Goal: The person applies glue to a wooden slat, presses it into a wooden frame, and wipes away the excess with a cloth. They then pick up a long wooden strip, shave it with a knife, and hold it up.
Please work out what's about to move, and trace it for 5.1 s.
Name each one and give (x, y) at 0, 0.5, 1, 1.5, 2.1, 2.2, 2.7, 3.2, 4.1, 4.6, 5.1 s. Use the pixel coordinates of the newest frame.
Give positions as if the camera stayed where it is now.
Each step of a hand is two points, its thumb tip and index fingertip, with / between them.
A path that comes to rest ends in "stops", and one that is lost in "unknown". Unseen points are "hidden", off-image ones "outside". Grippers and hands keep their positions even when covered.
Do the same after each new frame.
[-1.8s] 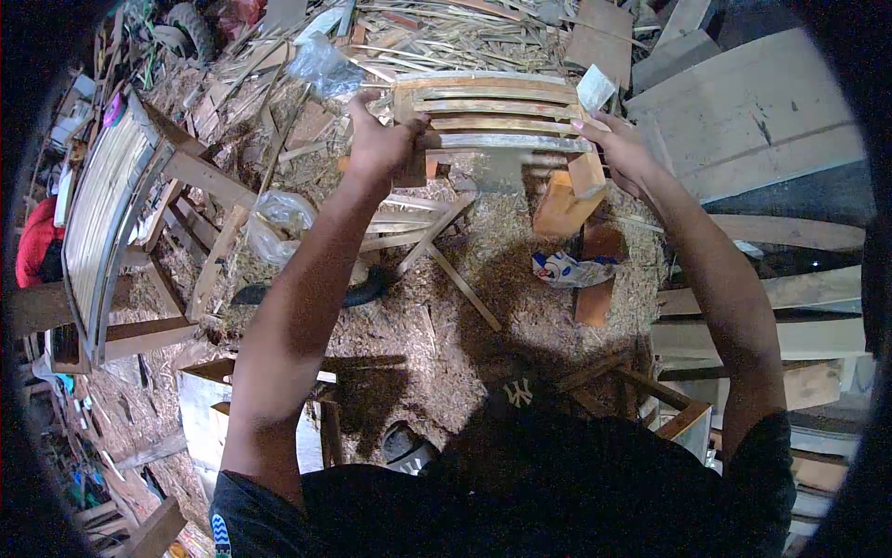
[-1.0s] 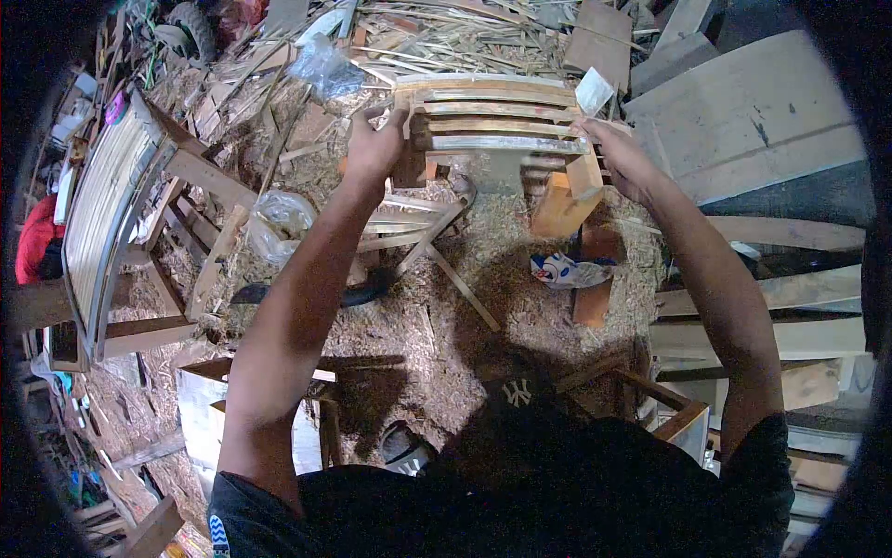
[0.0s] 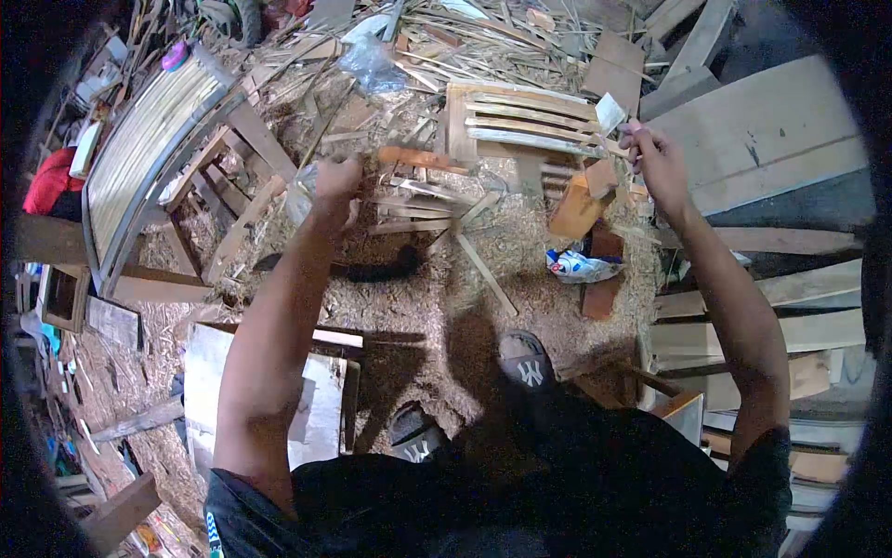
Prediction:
left hand: (355, 150)/(354, 161) (341, 197)/(338, 198) (263, 243)/(263, 249) (179, 343)/(178, 335) (272, 434)/(203, 401) (269, 432)/(204, 396) (229, 403)/(190, 369) (215, 392)/(185, 364) (204, 374)/(205, 367) (209, 330)/(207, 323) (248, 251)/(247, 243)
right hand: (633, 122)/(619, 128) (514, 221)/(523, 235) (416, 242)/(416, 234) (348, 275)/(343, 265) (356, 267)/(355, 244) (379, 265)/(375, 240) (408, 278)/(402, 250) (430, 202)/(420, 192) (419, 202)/(420, 196) (410, 222)/(406, 209) (364, 173)/(367, 160)

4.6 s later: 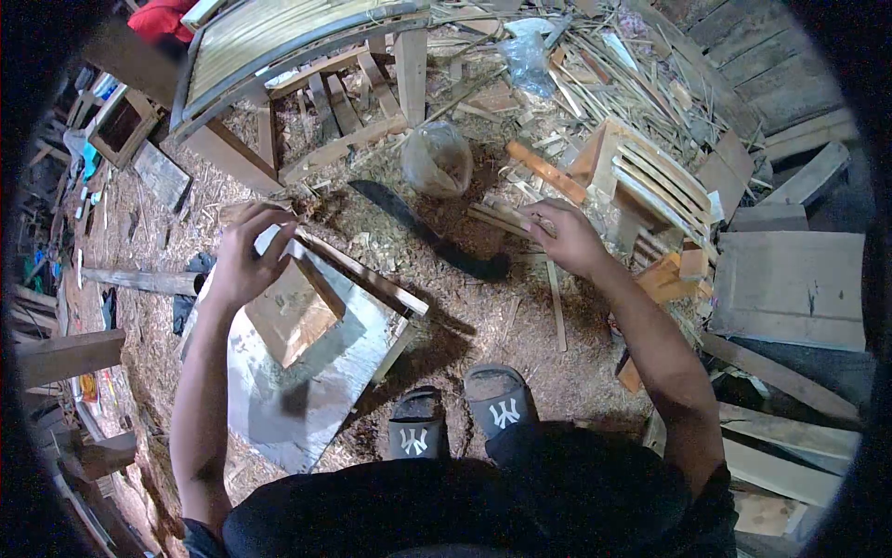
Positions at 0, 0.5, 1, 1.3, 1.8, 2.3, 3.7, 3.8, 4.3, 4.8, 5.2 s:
long thin bamboo strip: (466, 96) (466, 96) (454, 94) (441, 101) (435, 105) (431, 108) (464, 136) (453, 133) (485, 164) (665, 196) (664, 204)
left hand: (285, 224)/(285, 216) (349, 170)/(350, 162) (403, 142)/(402, 138) (396, 141)/(394, 148) (386, 147)/(386, 145) (377, 158)/(383, 152) (342, 148)/(346, 144) (341, 145)/(343, 144) (424, 87)/(432, 83) (621, 150)/(623, 149) (622, 164)/(619, 159)
right hand: (528, 222)/(528, 208) (498, 156)/(503, 146) (502, 156)/(507, 160) (509, 147)/(514, 153) (510, 144)/(517, 145) (519, 150)/(518, 135) (471, 193)/(469, 179) (472, 198)/(468, 178) (546, 231)/(528, 205) (728, 239)/(723, 236) (720, 239)/(718, 242)

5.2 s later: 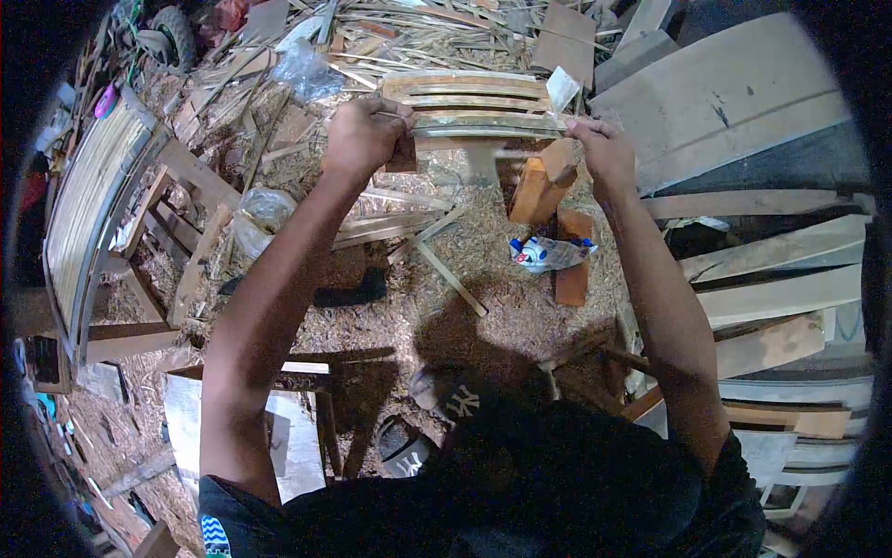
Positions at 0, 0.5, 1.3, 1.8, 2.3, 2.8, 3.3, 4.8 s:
long thin bamboo strip: (488, 121) (483, 121) (307, 152) (169, 312) (150, 431) (168, 490) (162, 500) (182, 500)
machete with black handle: (321, 297) (321, 297) (321, 297) (321, 297) (321, 297) (321, 297) (292, 285) (216, 463)
left hand: (408, 119)/(404, 115) (401, 118)/(397, 115) (216, 195)/(225, 190) (129, 357)/(136, 357) (125, 474)/(144, 483) (138, 517)/(158, 530) (130, 521)/(142, 518) outside/(186, 551)
right hand: (570, 118)/(571, 121) (563, 122)/(565, 124) (415, 103)/(422, 104) (278, 219)/(279, 221) (330, 276)/(315, 262) (329, 310)/(315, 274) (340, 303)/(329, 271) (271, 476)/(266, 460)

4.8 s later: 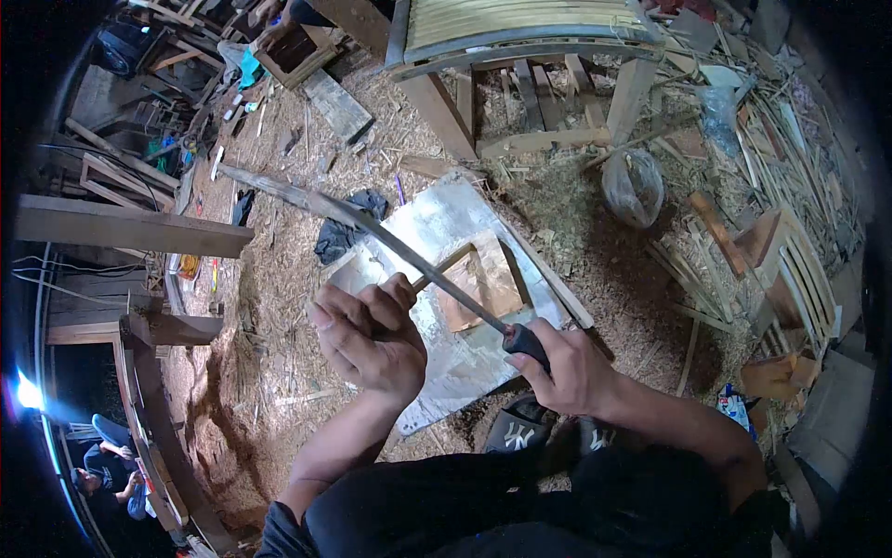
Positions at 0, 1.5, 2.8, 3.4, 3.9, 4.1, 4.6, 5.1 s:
long thin bamboo strip: (425, 279) (414, 245) (396, 244) (410, 227) (385, 226) (384, 244) (348, 246) hidden
machete with black handle: (439, 279) (498, 274) (511, 260) (535, 270) (552, 279) (599, 277) (602, 277) (621, 308)
left hand: (302, 304)/(344, 311) (292, 251)/(345, 277) (284, 220)/(307, 252) (291, 187)/(329, 225) (282, 212)/(327, 236) (289, 238)/(318, 252) (247, 239)/(263, 265) unknown
right hand: (517, 354)/(521, 337) (551, 320)/(556, 316) (560, 294)/(565, 294) (575, 266)/(579, 272) (580, 293)/(588, 285) (614, 302)/(624, 289) (614, 297)/(614, 291) unknown

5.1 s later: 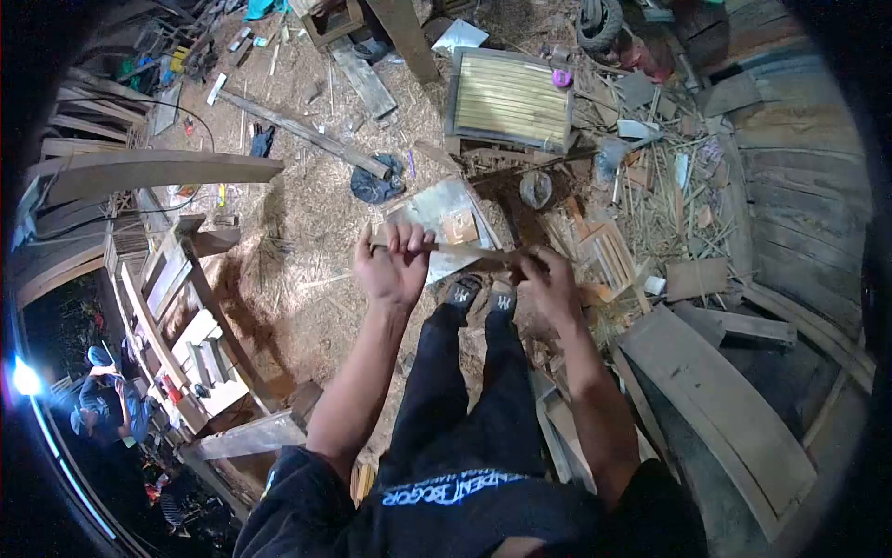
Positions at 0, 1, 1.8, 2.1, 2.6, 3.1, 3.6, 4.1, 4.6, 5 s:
long thin bamboo strip: (453, 251) (528, 393) (610, 479) (626, 490) (667, 517) (710, 524) (708, 530) (696, 533) (686, 528) (675, 522)
left hand: (369, 218)/(389, 239) (371, 298)/(433, 316) (571, 406)/(577, 407) (601, 441)/(612, 414) (663, 477)/(664, 463) (723, 504)/(731, 481) (727, 510)/(739, 484) (712, 504)/(714, 489) (707, 516)/(717, 488) (685, 499)/(676, 485)
right hand: (522, 253)/(518, 250) (645, 434)/(637, 416) (647, 512)/(641, 500) (650, 524)/(659, 508) (676, 543)/(682, 531) (704, 545)/(715, 533) (700, 550)/(714, 535) (693, 553)/(703, 544) (685, 541)/(689, 529) (684, 540)/(687, 530)

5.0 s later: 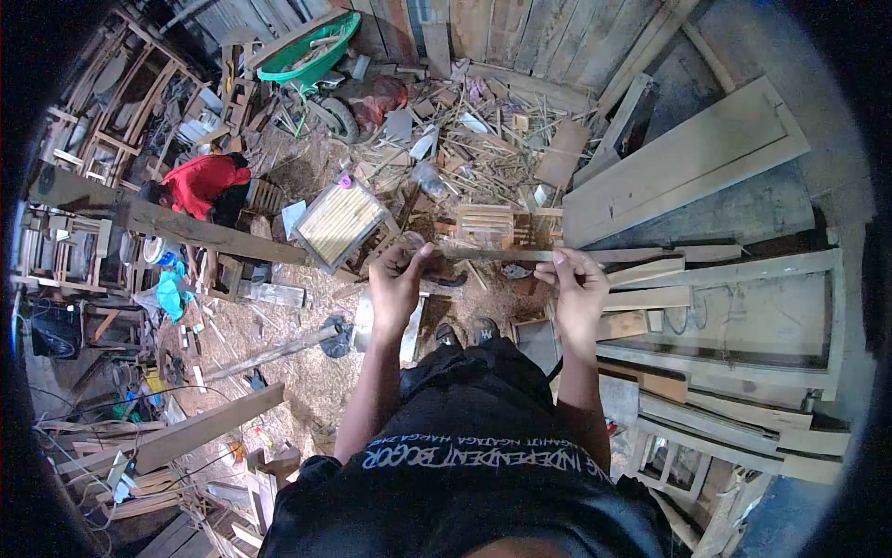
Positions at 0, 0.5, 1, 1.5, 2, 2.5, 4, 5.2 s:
long thin bamboo strip: (492, 255) (450, 237) (467, 217) (559, 144) (582, 115) (571, 102) (517, 19) (511, 49)
left hand: (428, 245)/(429, 249) (371, 238)/(382, 241) (402, 211)/(413, 214) (427, 149)/(430, 152) (431, 113)/(435, 119) (464, 84)/(466, 90) (478, 17)/(478, 21) (493, 48)/(490, 52)
right hand: (559, 251)/(555, 245) (552, 244)/(549, 232) (530, 219)/(527, 213) (601, 163)/(599, 162) (620, 130)/(618, 129) (611, 114)/(609, 115) (540, 19)/(538, 22) (529, 47)/(531, 49)

